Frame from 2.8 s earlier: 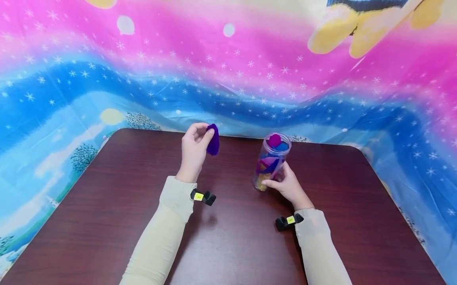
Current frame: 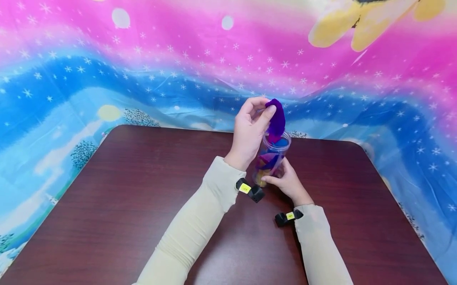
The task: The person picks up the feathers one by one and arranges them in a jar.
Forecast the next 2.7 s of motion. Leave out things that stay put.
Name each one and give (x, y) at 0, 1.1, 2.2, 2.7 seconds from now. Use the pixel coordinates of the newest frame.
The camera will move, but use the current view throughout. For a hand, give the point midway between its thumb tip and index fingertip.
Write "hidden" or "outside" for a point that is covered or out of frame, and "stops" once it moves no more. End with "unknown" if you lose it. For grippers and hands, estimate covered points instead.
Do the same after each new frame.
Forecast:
left hand: (275, 105) (281, 123) (260, 131) (237, 142)

